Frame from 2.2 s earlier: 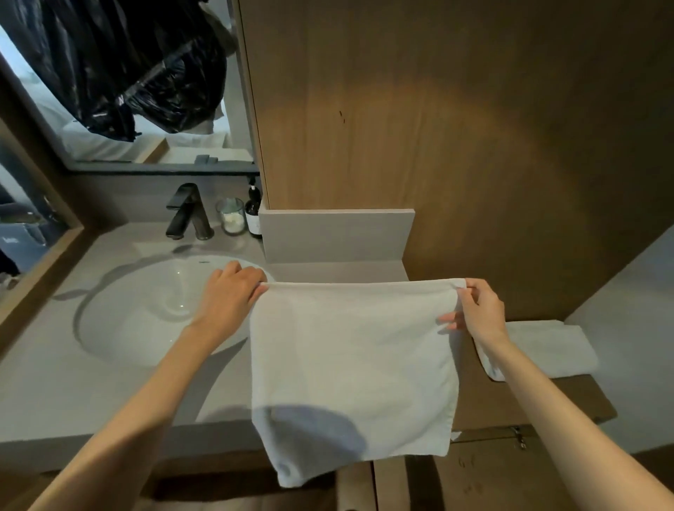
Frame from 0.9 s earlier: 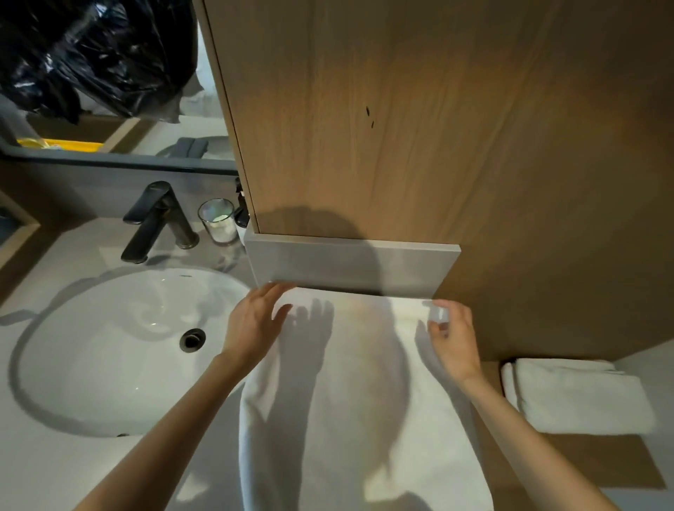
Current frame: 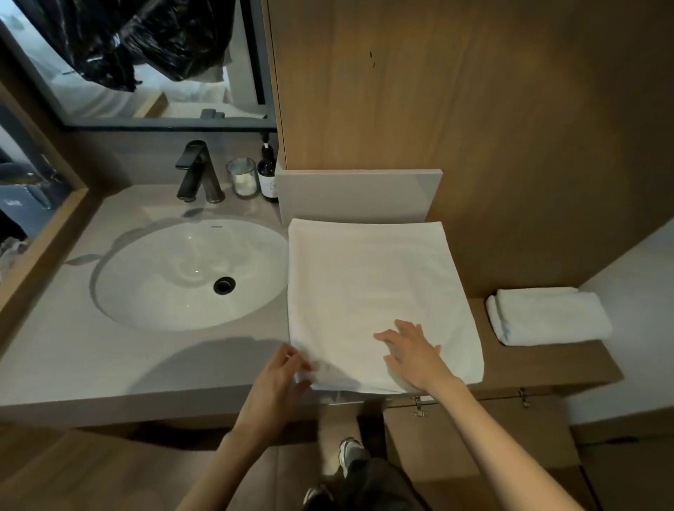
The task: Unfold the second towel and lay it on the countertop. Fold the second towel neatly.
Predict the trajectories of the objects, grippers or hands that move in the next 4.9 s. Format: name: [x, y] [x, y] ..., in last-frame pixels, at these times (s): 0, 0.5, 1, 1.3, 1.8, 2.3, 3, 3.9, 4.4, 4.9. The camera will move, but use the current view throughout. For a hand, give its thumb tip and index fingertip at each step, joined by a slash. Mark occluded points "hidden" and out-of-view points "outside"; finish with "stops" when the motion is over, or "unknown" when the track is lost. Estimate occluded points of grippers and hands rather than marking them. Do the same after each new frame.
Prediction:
white hand towel: [379, 306] [382, 306] [384, 308] [383, 307] [383, 307] [378, 307] [369, 316] stops
left hand: [315, 386]/[314, 372] [308, 391]/[302, 380] [296, 383]/[292, 390] [293, 425]/[290, 409] [342, 361]/[335, 336] [345, 332]/[348, 317] [349, 324]/[346, 300] [348, 283]/[346, 260] [349, 278]/[345, 256] [349, 280]/[341, 261]
right hand: [387, 352]/[373, 333] [387, 353]/[373, 332] [389, 354]/[372, 331] [394, 361]/[375, 332] [419, 363]/[422, 328] [407, 334]/[404, 314] [363, 324]/[361, 298] [361, 272]/[355, 259] [407, 260]/[401, 248] [453, 317]/[464, 316]

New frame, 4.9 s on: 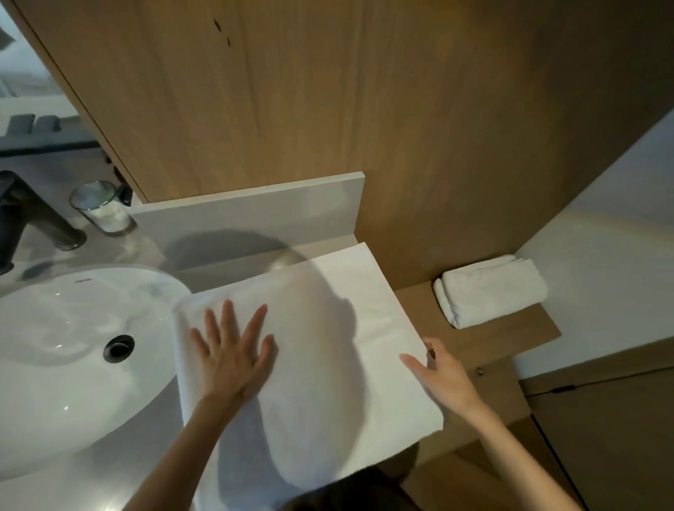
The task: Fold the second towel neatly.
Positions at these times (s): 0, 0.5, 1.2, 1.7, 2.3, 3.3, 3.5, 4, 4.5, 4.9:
white hand towel: [303, 374] [294, 398] [303, 391] [307, 387] [317, 379] [305, 386] [305, 387] [300, 386] [295, 374] [287, 328]
left hand: [269, 335]/[258, 305] [241, 412]/[229, 394] [274, 348]/[269, 334] [345, 287]/[350, 277] [345, 280]/[337, 278] [282, 296]/[277, 295] [272, 288]/[267, 294] [225, 320]/[208, 310] [182, 281]/[186, 277] [152, 252]/[164, 251]
right hand: [401, 355]/[413, 343] [368, 310]/[370, 305] [377, 305]/[390, 291] [377, 300]/[385, 296] [380, 282]/[385, 283] [373, 276]/[365, 272] [373, 272]/[366, 271] [347, 280]/[339, 270] [360, 249]/[355, 244] [376, 219]/[357, 209]

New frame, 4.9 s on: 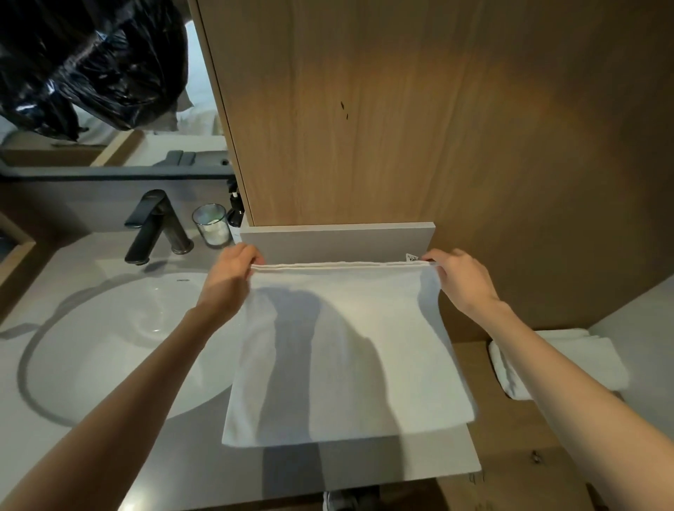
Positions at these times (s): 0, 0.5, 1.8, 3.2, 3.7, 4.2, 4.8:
white hand towel: [345, 353] [349, 366] [350, 367] [349, 367] [350, 362] [350, 384] [356, 392]
left hand: [248, 265]/[257, 266] [233, 349]/[260, 343] [250, 309]/[247, 316] [307, 324]/[287, 291] [287, 311]/[285, 293] [255, 378]/[287, 340] [308, 409]/[303, 383]
right hand: [442, 267]/[424, 256] [448, 352]/[424, 334] [440, 305]/[439, 310] [394, 323]/[394, 288] [408, 308]/[412, 296] [442, 366]/[436, 358] [413, 409]/[406, 394]

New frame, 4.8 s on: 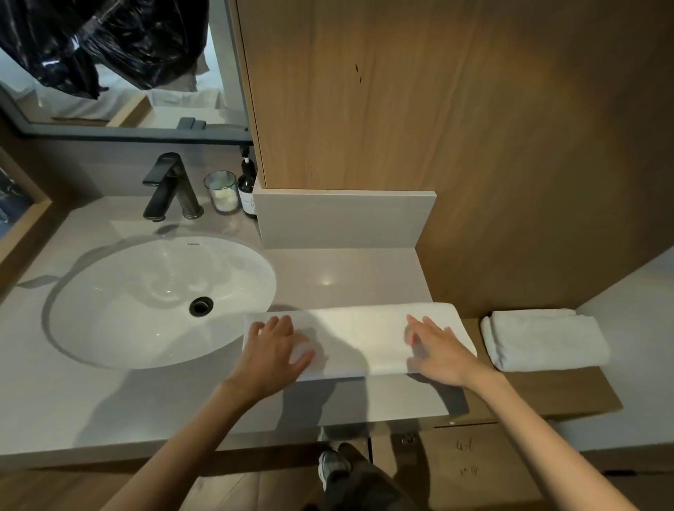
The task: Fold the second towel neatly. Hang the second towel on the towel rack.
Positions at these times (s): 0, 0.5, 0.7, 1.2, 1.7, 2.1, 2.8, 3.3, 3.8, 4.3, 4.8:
white hand towel: [358, 341] [356, 341] [357, 342] [353, 343] [353, 379] [390, 374] hidden hidden hidden hidden hidden
left hand: [315, 352]/[309, 333] [341, 338]/[333, 316] [334, 340]/[321, 315] [319, 342]/[302, 313] [317, 377]/[299, 340] [379, 348]/[357, 299] unknown
right hand: [409, 358]/[403, 345] [349, 332]/[352, 307] [376, 328]/[378, 300] [414, 318]/[429, 298] [428, 350]/[441, 331] [478, 308]/[479, 285] unknown

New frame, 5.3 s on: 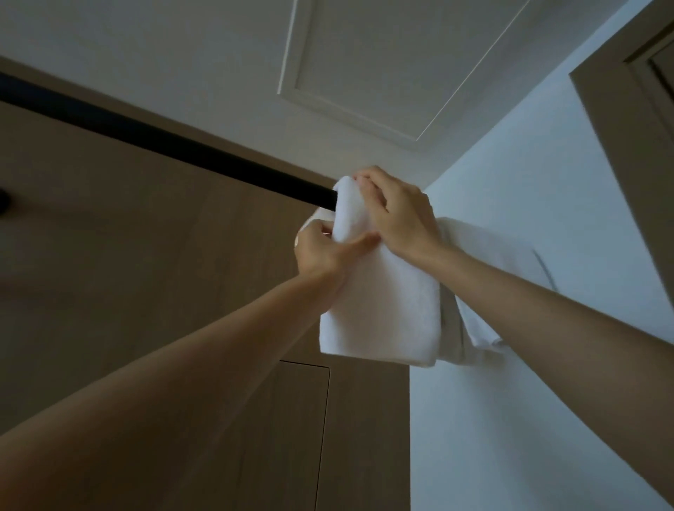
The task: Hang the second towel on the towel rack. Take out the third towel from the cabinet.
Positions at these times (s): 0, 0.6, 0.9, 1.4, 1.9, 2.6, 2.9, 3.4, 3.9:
white hand towel: [379, 274] [379, 283] [367, 273] [366, 260] [335, 263] hidden hidden hidden hidden
left hand: [382, 226]/[347, 230] [333, 273]/[323, 228] [336, 315]/[332, 261] [342, 329]/[339, 271] [226, 421]/[255, 354] unknown
right hand: [363, 179]/[356, 180] [334, 212]/[345, 170] [340, 234]/[352, 182] [357, 273]/[362, 229] outside/[343, 387] unknown

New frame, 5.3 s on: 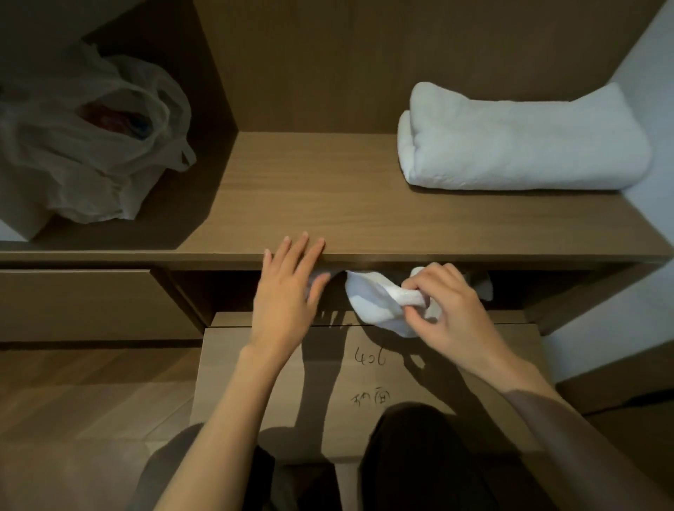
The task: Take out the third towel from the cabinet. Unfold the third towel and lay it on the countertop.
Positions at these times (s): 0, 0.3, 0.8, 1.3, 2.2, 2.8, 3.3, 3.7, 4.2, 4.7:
white hand towel: [383, 301] [414, 326] [388, 332] [406, 301] hidden hidden hidden hidden hidden hidden
left hand: [325, 273]/[319, 232] [394, 334]/[401, 308] [379, 295]/[369, 286] [396, 299]/[383, 251] unknown
right hand: [401, 307]/[399, 299] [421, 310]/[430, 286] [380, 366]/[399, 288] [409, 277]/[417, 267] unknown

